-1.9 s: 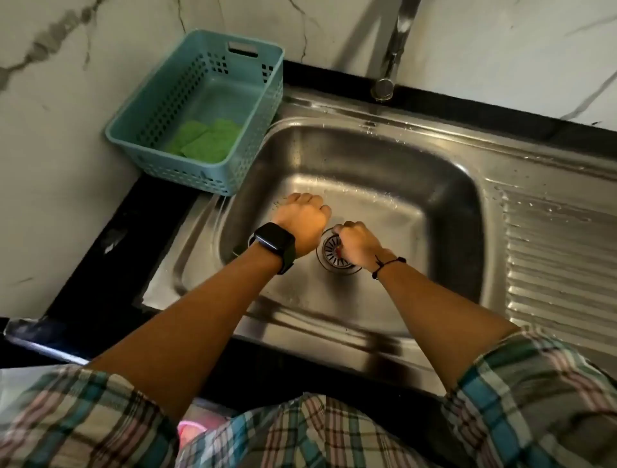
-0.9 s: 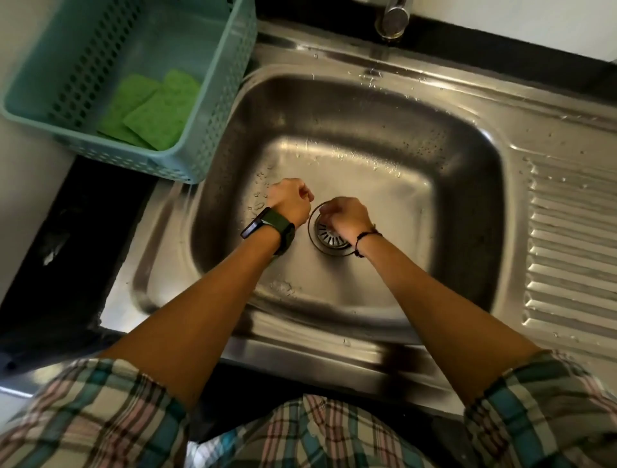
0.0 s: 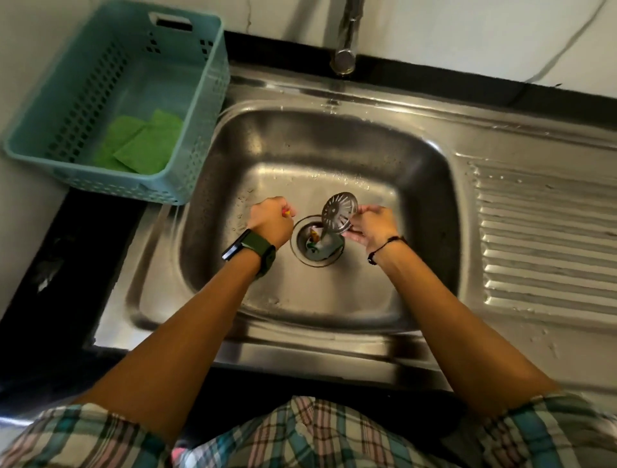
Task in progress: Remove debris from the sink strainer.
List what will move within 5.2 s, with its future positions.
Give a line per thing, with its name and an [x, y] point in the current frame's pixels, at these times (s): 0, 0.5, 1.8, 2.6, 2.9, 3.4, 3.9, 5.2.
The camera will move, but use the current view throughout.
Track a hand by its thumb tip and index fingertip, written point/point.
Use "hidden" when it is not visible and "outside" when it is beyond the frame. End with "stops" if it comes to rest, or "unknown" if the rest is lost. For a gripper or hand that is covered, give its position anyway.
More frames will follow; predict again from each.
round metal sink strainer: [339, 212] [512, 241] [501, 247] stops
clump of green scraps and debris: [318, 242] [318, 242] [315, 244] [312, 238] [311, 236] [312, 220] [304, 242] [308, 234]
left hand: [280, 217]/[296, 219] [333, 223]/[347, 223] [297, 222]/[297, 216] [286, 216]/[286, 209] [285, 220]/[288, 216] [308, 219]/[307, 213] [280, 227]/[292, 225] [273, 217]/[291, 215]
right hand: [350, 222]/[351, 212] [540, 252]/[537, 236] [333, 239]/[327, 234] [320, 255]/[313, 240] [319, 247]/[316, 246] [313, 212]/[312, 211] [311, 233]/[313, 228] [301, 254]/[306, 249]

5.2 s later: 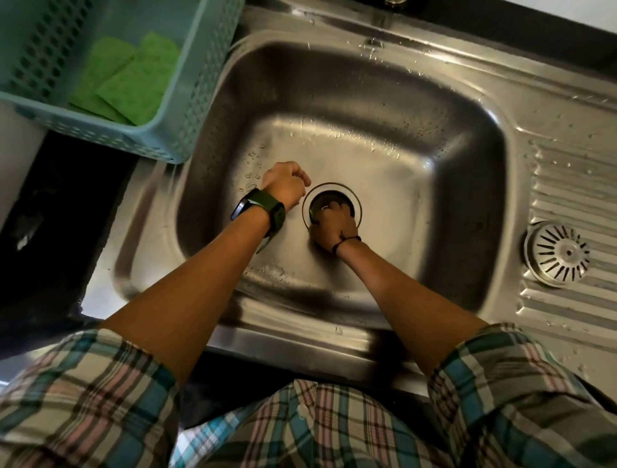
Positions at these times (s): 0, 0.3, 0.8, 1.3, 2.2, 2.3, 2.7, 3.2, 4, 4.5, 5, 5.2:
clump of green scraps and debris: [325, 205] [322, 202] [313, 178] [311, 195] [256, 183] [216, 211] [83, 413] [178, 388] [176, 384] [196, 388] stops
left hand: [288, 182]/[309, 182] [300, 172]/[306, 181] [310, 167]/[317, 170] [301, 187]/[318, 185] [234, 185]/[216, 150] [162, 228]/[132, 182] outside outside/[141, 465] [145, 460]/[137, 448] outside outside outside
right hand: [315, 225]/[320, 219] [328, 201]/[325, 198] [337, 176]/[325, 177] [342, 227]/[335, 220] [237, 212]/[215, 195] [175, 263]/[137, 267] outside [145, 451]/[140, 446] [153, 416]/[151, 417] [149, 431]/[150, 437] outside outside

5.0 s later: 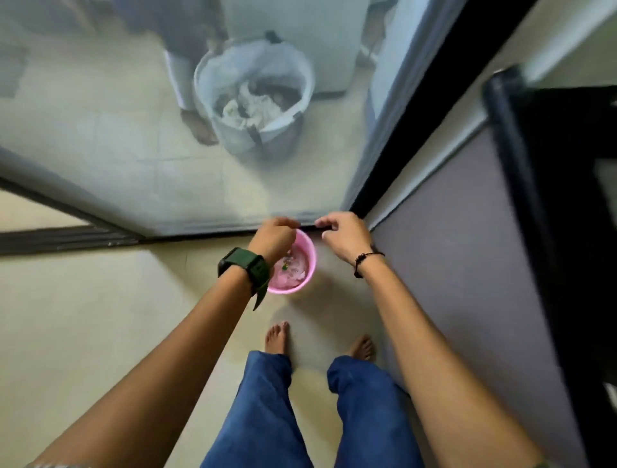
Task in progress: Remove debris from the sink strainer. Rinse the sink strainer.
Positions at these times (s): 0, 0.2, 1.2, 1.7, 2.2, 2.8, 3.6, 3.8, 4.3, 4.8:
left hand: [288, 240]/[301, 226] [414, 181]/[454, 158] outside outside outside outside outside outside outside outside
right hand: [325, 232]/[315, 222] [490, 189]/[470, 170] outside outside outside outside outside outside outside outside

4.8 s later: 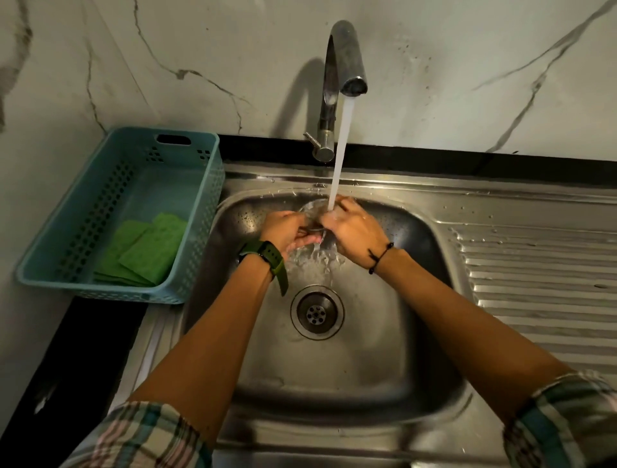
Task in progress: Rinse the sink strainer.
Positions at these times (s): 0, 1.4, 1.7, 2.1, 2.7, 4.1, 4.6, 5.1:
round metal sink strainer: [317, 216] [321, 209] [317, 220] [312, 226] [292, 248] [316, 311] stops
left hand: [310, 221]/[312, 218] [324, 223]/[338, 210] [316, 210]/[328, 204] [288, 204]/[318, 219] [280, 225]/[300, 238] [286, 286]/[288, 286] [296, 287]/[301, 285] [303, 261]/[310, 264]
right hand: [330, 223]/[316, 211] [324, 199]/[315, 190] [322, 201]/[314, 191] [320, 215]/[312, 218] [327, 235]/[313, 232] [332, 290]/[331, 285] [314, 321]/[313, 316] [334, 257]/[316, 266]

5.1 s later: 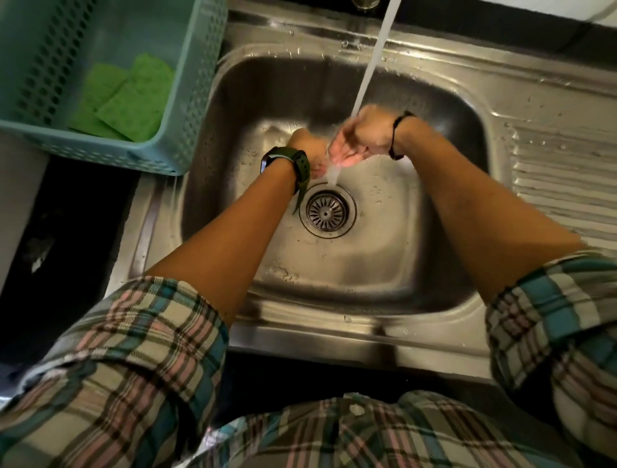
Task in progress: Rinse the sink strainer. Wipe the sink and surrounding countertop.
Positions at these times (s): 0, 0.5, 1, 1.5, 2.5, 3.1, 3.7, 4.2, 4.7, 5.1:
green sponge cloths: [124, 99] [124, 99] [124, 99] [124, 99] [124, 99] [91, 98] outside [231, 150] [215, 324] [145, 293]
left hand: [321, 149]/[329, 154] [325, 163]/[333, 166] [344, 137]/[356, 125] [352, 132]/[368, 129] [296, 185]/[292, 163] [203, 183]/[207, 140] [200, 160]/[217, 151] [221, 162]/[203, 145] [107, 293]/[124, 285] [117, 318]/[96, 294]
right hand: [357, 149]/[335, 157] [367, 147]/[335, 157] [342, 98]/[331, 106] outside [311, 147]/[291, 135] [137, 106]/[126, 98] outside [226, 147]/[219, 128] [247, 355]/[213, 322] [147, 327]/[104, 284]

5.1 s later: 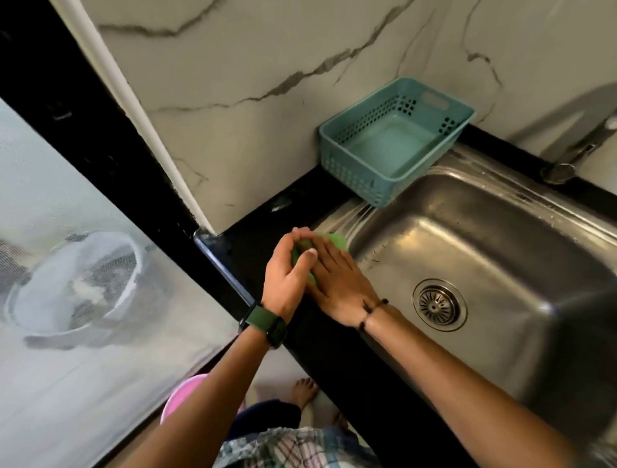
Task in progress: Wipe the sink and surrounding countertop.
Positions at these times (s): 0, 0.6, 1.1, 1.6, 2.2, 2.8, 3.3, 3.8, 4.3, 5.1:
green sponge cloths: [320, 256] [334, 299] [328, 274] [310, 266] [334, 331] [264, 253] [292, 244] [407, 407] [313, 261] [337, 244]
left hand: [314, 252]/[318, 232] [313, 256]/[320, 236] [316, 257]/[321, 233] [302, 249]/[301, 224] [259, 257]/[273, 247] [296, 263]/[301, 252] [281, 289]/[282, 270] [316, 286]/[329, 268] [318, 259]/[327, 245] [317, 268]/[321, 246]
right hand: [303, 277]/[302, 237] [327, 328]/[317, 289] [313, 301]/[303, 267] [297, 290]/[284, 256] [337, 371]/[310, 334] [276, 279]/[248, 259] [284, 261]/[273, 239] [402, 457]/[381, 411] [303, 292]/[302, 263] [319, 261]/[325, 234]

